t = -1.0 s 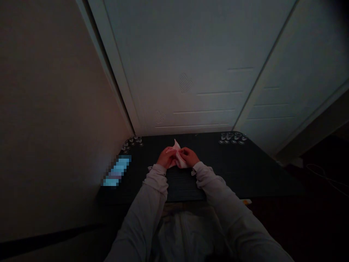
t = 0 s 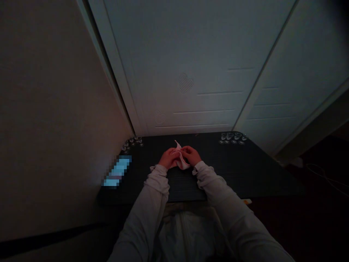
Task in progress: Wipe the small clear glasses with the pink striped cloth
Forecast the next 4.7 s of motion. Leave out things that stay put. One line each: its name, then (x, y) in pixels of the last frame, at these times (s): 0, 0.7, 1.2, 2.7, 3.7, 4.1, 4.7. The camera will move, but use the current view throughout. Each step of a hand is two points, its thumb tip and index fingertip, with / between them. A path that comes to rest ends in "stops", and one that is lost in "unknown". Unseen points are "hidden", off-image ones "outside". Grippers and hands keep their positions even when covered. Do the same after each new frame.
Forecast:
left hand: (180, 154)/(179, 150) (177, 151)/(176, 149) (174, 149)/(174, 149) (175, 150)/(175, 148) (175, 150)/(175, 150) (175, 150)/(172, 148) (178, 151)/(178, 149)

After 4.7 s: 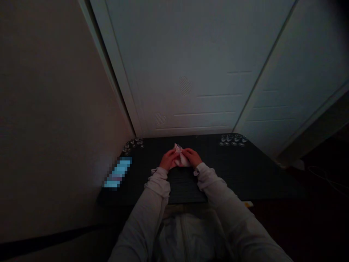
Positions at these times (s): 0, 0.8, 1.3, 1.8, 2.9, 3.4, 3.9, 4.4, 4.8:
pink striped cloth: (180, 158) (180, 159) (182, 153) (183, 161) (183, 162) (184, 162) (184, 164) stops
small clear glass: (181, 149) (182, 156) (170, 154) hidden hidden hidden (177, 154) stops
left hand: (179, 153)/(179, 151) (179, 154)/(179, 151) (167, 148)/(168, 149) (176, 152)/(175, 151) (180, 156)/(178, 151) (179, 155)/(176, 149) (179, 155)/(177, 150) (180, 156)/(180, 151) (182, 157)/(180, 152)
right hand: (182, 152)/(182, 153) (181, 153)/(182, 155) (197, 148)/(195, 145) (186, 148)/(183, 150) (184, 151)/(182, 150) (188, 147)/(186, 151) (183, 151)/(182, 151) (184, 150)/(182, 153) (185, 150)/(180, 150)

